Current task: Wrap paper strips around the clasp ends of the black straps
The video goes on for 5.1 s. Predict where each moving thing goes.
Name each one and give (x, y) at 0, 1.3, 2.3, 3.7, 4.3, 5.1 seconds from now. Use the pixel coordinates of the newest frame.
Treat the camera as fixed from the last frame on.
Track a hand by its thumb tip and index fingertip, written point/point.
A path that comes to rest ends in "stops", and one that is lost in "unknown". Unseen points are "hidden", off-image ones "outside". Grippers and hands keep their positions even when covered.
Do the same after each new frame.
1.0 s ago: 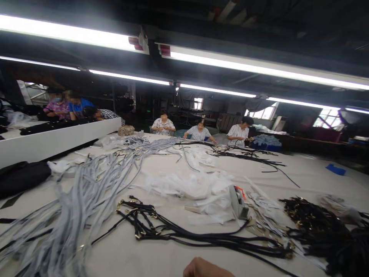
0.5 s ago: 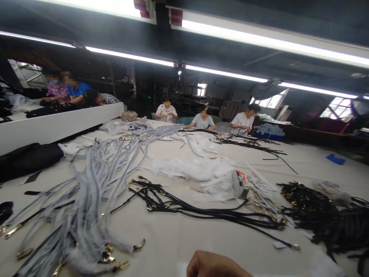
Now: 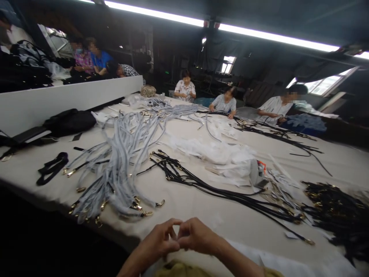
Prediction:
black strap with gold clasps: hidden (175, 176) (185, 205) (183, 219) (182, 218) (216, 213)
translucent white paper sleeve: (176, 233) hidden (143, 231) (142, 242) (155, 224) (154, 222)
right hand: (179, 248)/(180, 247) (149, 174)/(150, 172) (184, 210)/(175, 211) (171, 236)/(168, 232) (168, 224)/(160, 211) (186, 225)/(163, 211)

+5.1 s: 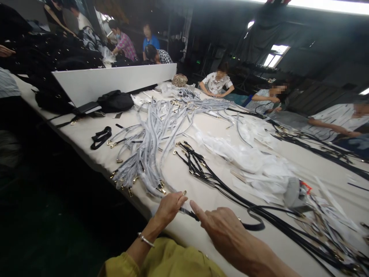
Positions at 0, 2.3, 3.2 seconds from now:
black strap with gold clasps: (253, 226) (258, 243) (238, 236)
translucent white paper sleeve: (180, 209) hidden (165, 261)
right hand: (215, 225)/(194, 204) (192, 248)/(188, 263) (191, 258)/(190, 255)

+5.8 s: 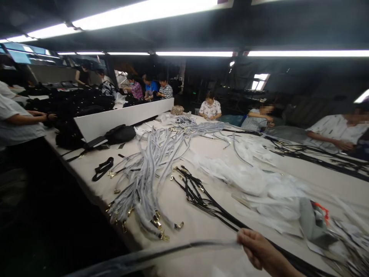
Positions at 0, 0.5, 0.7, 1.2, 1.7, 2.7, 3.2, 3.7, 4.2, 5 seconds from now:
black strap with gold clasps: (156, 253) (158, 154) (187, 175) (189, 188) (144, 170) (149, 160) (149, 160) (149, 160) hidden hidden
translucent white paper sleeve: (156, 253) (158, 154) (187, 175) (189, 188) (144, 170) (149, 160) (149, 160) (149, 160) hidden hidden
bunch of black straps: (228, 219) (228, 219) (228, 219) (228, 219) (228, 219) (241, 217) (254, 235) (234, 214) (235, 215) (256, 232)
translucent white paper sleeve: hidden hidden hidden hidden hidden hidden hidden (197, 177) (168, 189) (179, 188)
right hand: (238, 231)/(241, 243) (189, 220)/(187, 223) (185, 235)/(184, 235) (177, 247)/(175, 241) (181, 246)/(175, 244) (243, 227)/(243, 226) (271, 251)/(263, 245) (213, 222)/(207, 211) (214, 218)/(213, 214) (237, 243)/(234, 241)

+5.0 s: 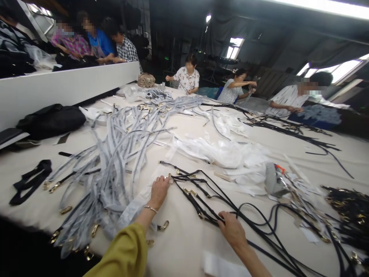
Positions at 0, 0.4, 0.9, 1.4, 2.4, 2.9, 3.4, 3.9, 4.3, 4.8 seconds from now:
bunch of black straps: (245, 219) (250, 238) stops
black strap with gold clasps: hidden (237, 237) (233, 226) outside outside outside outside outside outside (226, 267)
translucent white paper sleeve: (159, 181) (157, 187) (144, 257) outside outside outside outside outside outside (180, 263)
left hand: (167, 184)/(169, 182) (164, 189)/(163, 193) unknown
right hand: (221, 219)/(218, 217) (205, 203)/(203, 202) (212, 200)/(209, 197) (210, 265)/(194, 242) outside (177, 272)/outside outside outside outside (195, 263)/(187, 236)

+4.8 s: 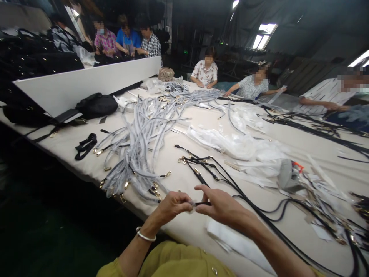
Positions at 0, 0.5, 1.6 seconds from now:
left hand: (192, 207)/(194, 209) (197, 209)/(199, 208) (189, 202)/(183, 206)
right hand: (201, 208)/(196, 193) (208, 206)/(208, 210) (212, 209)/(213, 217)

